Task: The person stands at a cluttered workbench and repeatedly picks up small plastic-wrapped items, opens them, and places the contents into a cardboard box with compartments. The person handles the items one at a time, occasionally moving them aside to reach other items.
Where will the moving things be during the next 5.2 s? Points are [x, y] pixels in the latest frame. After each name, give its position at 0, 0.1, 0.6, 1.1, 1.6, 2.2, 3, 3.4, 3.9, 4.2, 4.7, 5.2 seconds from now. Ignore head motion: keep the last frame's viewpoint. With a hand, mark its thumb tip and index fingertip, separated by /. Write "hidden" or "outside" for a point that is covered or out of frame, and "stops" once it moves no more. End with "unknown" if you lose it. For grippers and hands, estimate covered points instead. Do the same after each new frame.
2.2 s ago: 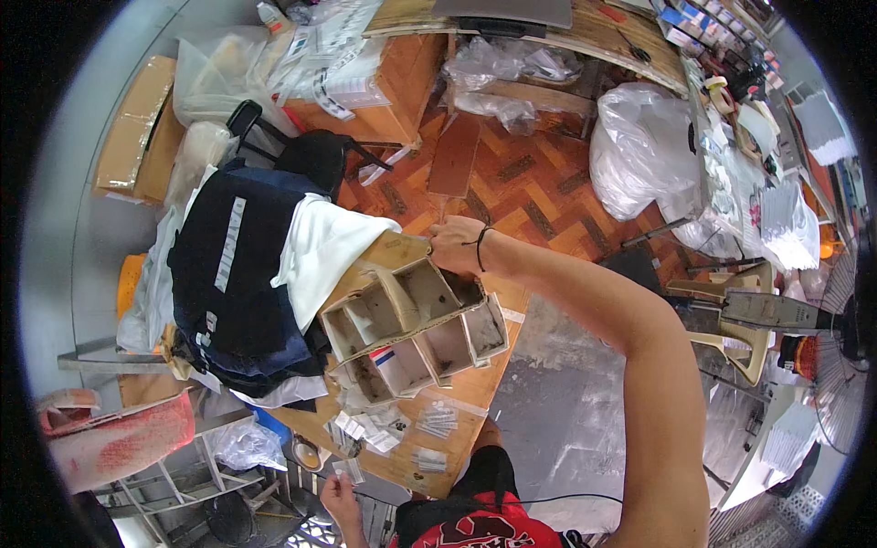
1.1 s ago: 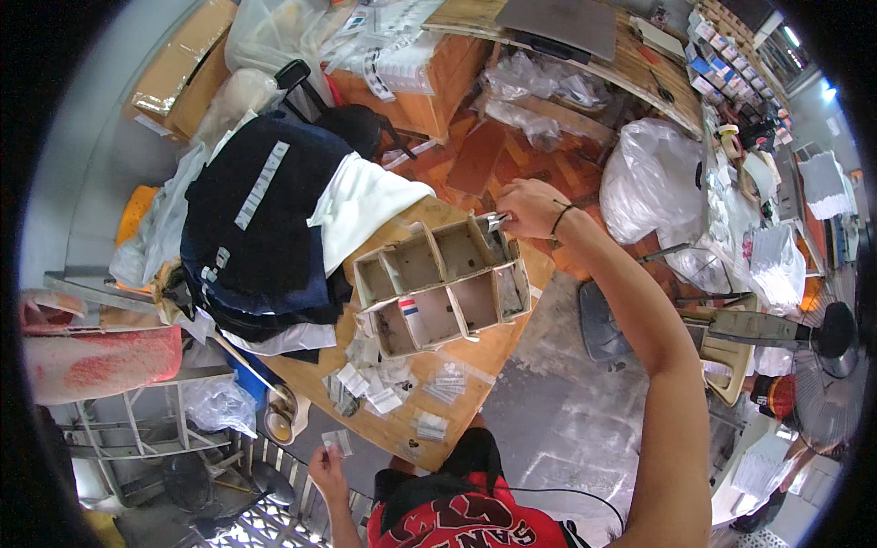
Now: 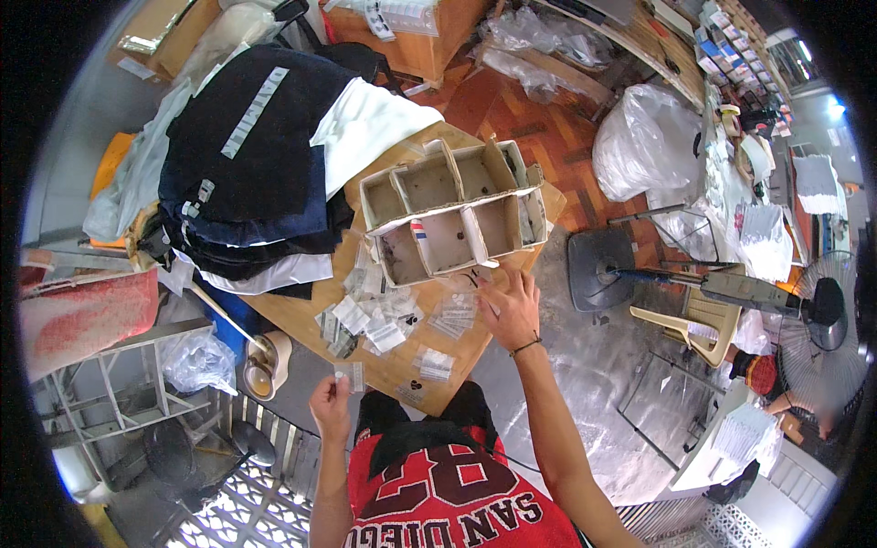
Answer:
small clear label packet: [349, 377] [352, 371] [338, 322] [329, 323] [355, 337] [460, 413] [441, 360] stops
gray label packets: hidden hidden hidden hidden hidden hidden hidden hidden [338, 318] [337, 304] [313, 330] [312, 313]
left hand: [343, 379]/[346, 386] [345, 373]/[347, 377] [324, 334]/[331, 328] [300, 316]/[312, 320] [334, 332]/[340, 329] [302, 331]/[306, 340] [309, 329]/[314, 329] [340, 339]/[332, 304] [341, 330]/[338, 304] [339, 312]/[334, 291] [311, 336]/[317, 330] [307, 318]/[306, 310]
right hand: [488, 300]/[488, 281] [491, 299]/[491, 281] [422, 331]/[423, 324] [361, 338]/[356, 343] [352, 362]/[368, 342] [464, 424]/[461, 420] [472, 380]/[490, 378] [437, 414]/[432, 416] [401, 403]/[404, 404] [386, 385]/[392, 382] [333, 356]/[341, 346] [342, 339]/[339, 328]

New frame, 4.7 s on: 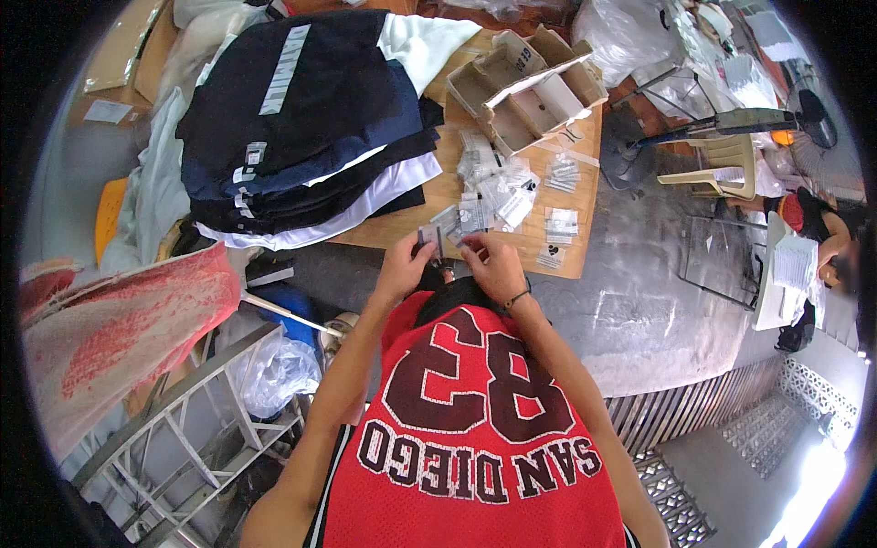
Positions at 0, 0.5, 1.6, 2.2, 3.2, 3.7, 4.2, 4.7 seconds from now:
gray label packets: [429, 241] [419, 229] [425, 202] [409, 226] [411, 215] [420, 226] [426, 228] [413, 234]
left hand: [431, 245]/[432, 240] [414, 235]/[408, 230] [413, 206]/[418, 204] [407, 228]/[410, 229] [402, 215]/[411, 218] [415, 232]/[409, 228] [441, 239]/[430, 215] [474, 235]/[458, 209]
right hand: [466, 252]/[467, 242] [461, 240]/[455, 230] [439, 190]/[440, 191] [449, 231]/[441, 224] [424, 209]/[435, 202] [474, 234]/[484, 221] [479, 230]/[472, 213] [489, 199]/[487, 174]

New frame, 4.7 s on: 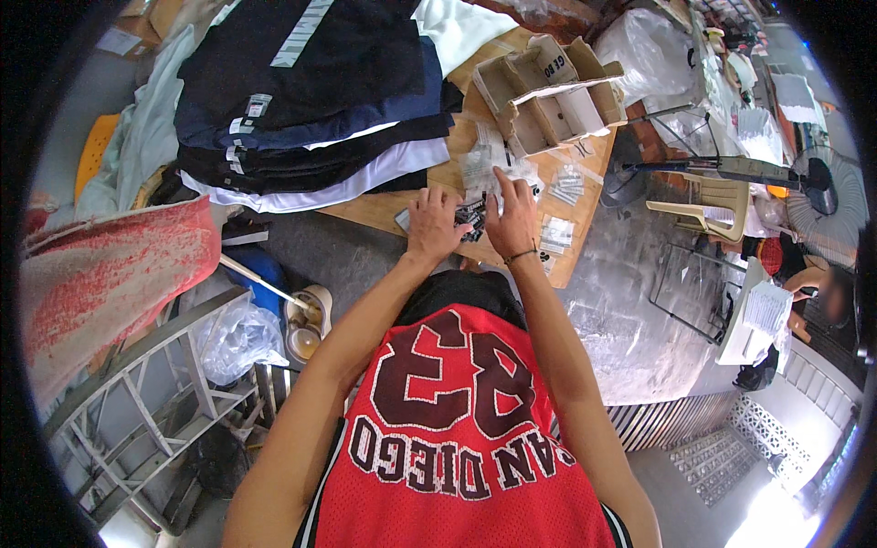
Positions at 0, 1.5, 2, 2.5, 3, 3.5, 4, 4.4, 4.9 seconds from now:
black label packets: [471, 216] [473, 222] [468, 223] [416, 214] stops
gray label packet: hidden hidden hidden hidden hidden [471, 205] [418, 207] stops
clear plastic label sleeve: hidden hidden hidden hidden hidden hidden hidden [471, 192] [467, 168]
left hand: [469, 228]/[458, 200] [457, 226]/[466, 212] [458, 232]/[463, 220] [392, 226]/[372, 207] [420, 228]/[409, 201] [420, 227]/[409, 203] [424, 232]/[405, 198] [424, 231]/[407, 199] [420, 222]/[397, 192]
right hand: [492, 196]/[496, 171] [481, 234]/[480, 215] [478, 233]/[478, 222] [452, 201]/[457, 191] [494, 243]/[499, 219] [476, 210]/[476, 191] [437, 210]/[452, 199] [465, 200]/[475, 179] [470, 170]/[480, 168]

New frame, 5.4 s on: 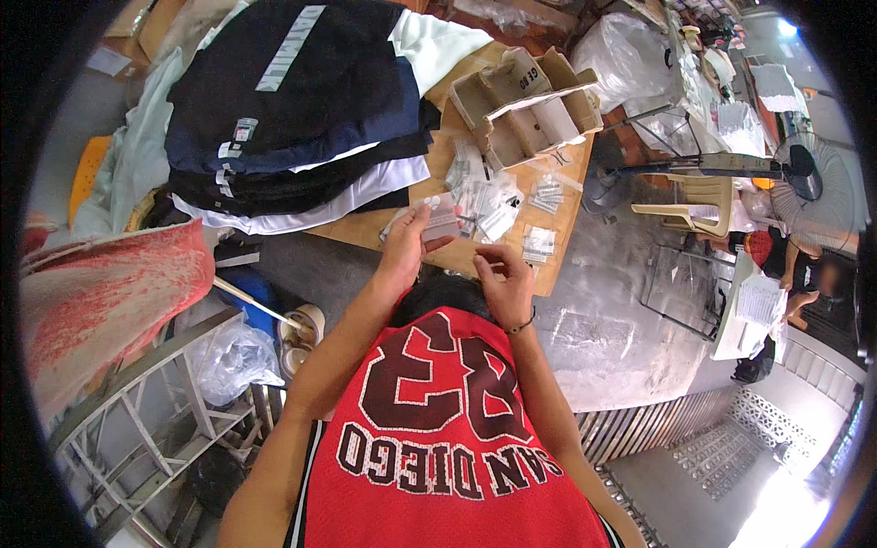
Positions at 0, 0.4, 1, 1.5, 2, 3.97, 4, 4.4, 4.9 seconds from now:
clear plastic label sleeve: [440, 219] [479, 241] [481, 274] [511, 245] [607, 234] [636, 4] [640, 8] [651, 29] [649, 32]
black-handled scissors: hidden hidden hidden hidden [707, 29] [681, 2] [685, 5] [689, 20] [679, 27]
left hand: [426, 205]/[447, 205] [464, 228]/[481, 232] [485, 276]/[480, 254] [508, 248]/[508, 238] [605, 238]/[604, 233] [637, 5]/[635, 4] [640, 8]/[638, 7] [652, 29]/[650, 28] [652, 34]/[650, 33]
right hand: [476, 260]/[480, 251] [477, 256]/[472, 259] [499, 278]/[499, 282] [579, 297]/[576, 292] [664, 249]/[660, 255] [656, 28]/[649, 26] [661, 32]/[653, 32] [660, 40]/[655, 41] [654, 42]/[647, 44]

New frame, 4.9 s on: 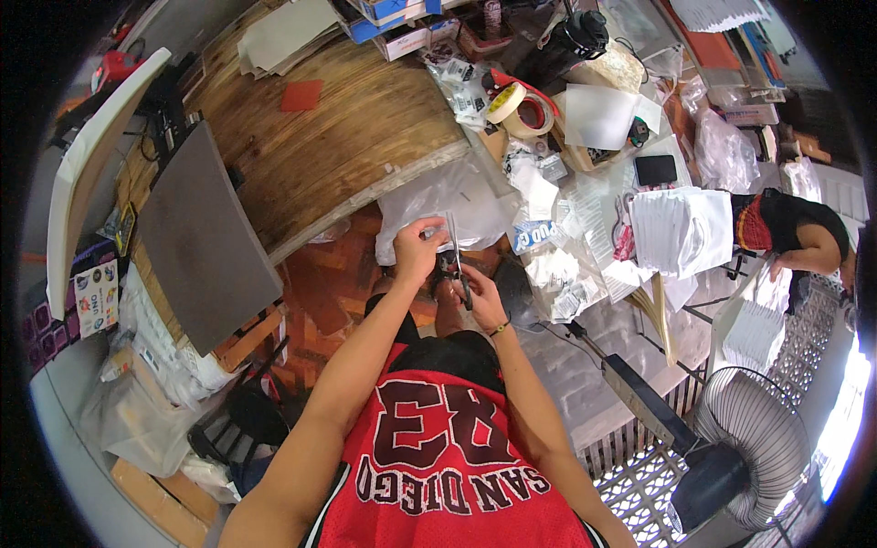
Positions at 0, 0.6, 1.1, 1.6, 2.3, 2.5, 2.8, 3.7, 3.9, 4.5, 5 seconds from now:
clear plastic label sleeve: [438, 230] [445, 229] [446, 230] [429, 228] [353, 240] [369, 222] [500, 311] [478, 480] [474, 485] [474, 499] [466, 500]
black-handled scissors: [459, 267] [465, 262] [465, 259] [465, 246] [410, 112] [428, 122] hidden hidden hidden hidden hidden
left hand: [444, 233]/[441, 223] [452, 232]/[448, 223] [457, 231]/[452, 221] [435, 226]/[432, 219] [345, 244]/[342, 233] [363, 225]/[358, 205] [481, 302]/[493, 282] [577, 400]/[578, 394] [578, 424]/[578, 418] [551, 494]/[552, 487] [519, 519]/[520, 514]
right hand: [453, 283]/[450, 270] [457, 280]/[455, 267] [458, 277]/[458, 265] [456, 264]/[461, 250] [419, 143]/[420, 130] [442, 166]/[444, 157] [509, 333]/[506, 331] [480, 490]/[482, 486] [478, 496]/[482, 492] [477, 507]/[484, 506] [497, 501]/[505, 499]

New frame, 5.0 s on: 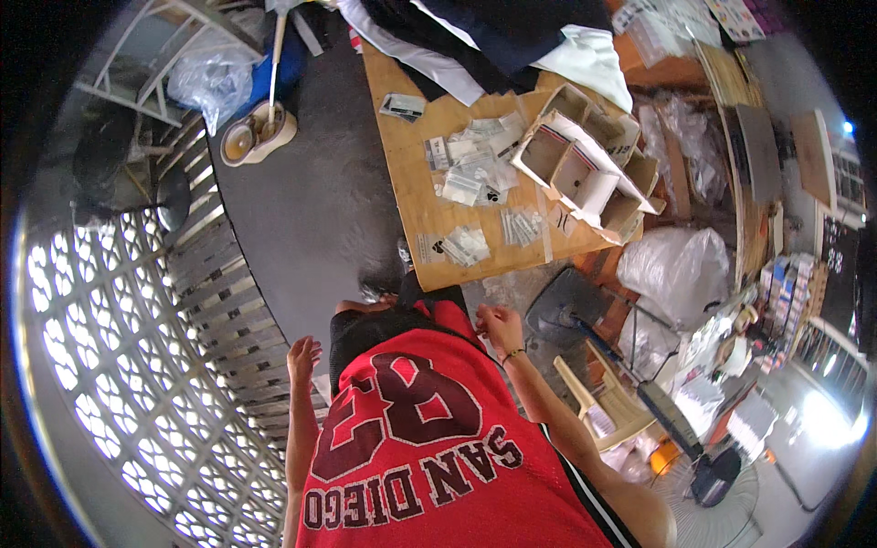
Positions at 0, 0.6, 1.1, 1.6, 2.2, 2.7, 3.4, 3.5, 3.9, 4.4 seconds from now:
stack of white label packets: [462, 188] [462, 188] [477, 186] [488, 191] [461, 162] [431, 154] [419, 157] [422, 163] [414, 164] [413, 171]
clear packet of white labels: hidden hidden hidden hidden hidden hidden [449, 166] [451, 170] [443, 171] [480, 208]
left hand: [307, 337]/[311, 336] [357, 186]/[360, 181] [384, 168]/[391, 166] [409, 174]/[414, 173] [475, 126]/[493, 161] [464, 120]/[475, 162] [438, 141]/[454, 153] [440, 137]/[454, 156] [428, 131]/[445, 152] [424, 160]/[441, 156]
right hand: [483, 302]/[478, 315] [448, 220]/[472, 216] [462, 199]/[484, 208] [496, 207]/[498, 209] [449, 197]/[462, 186] [400, 174]/[457, 150] [439, 179]/[449, 179] [445, 185]/[447, 184] [446, 189]/[436, 194] [480, 236]/[472, 229]

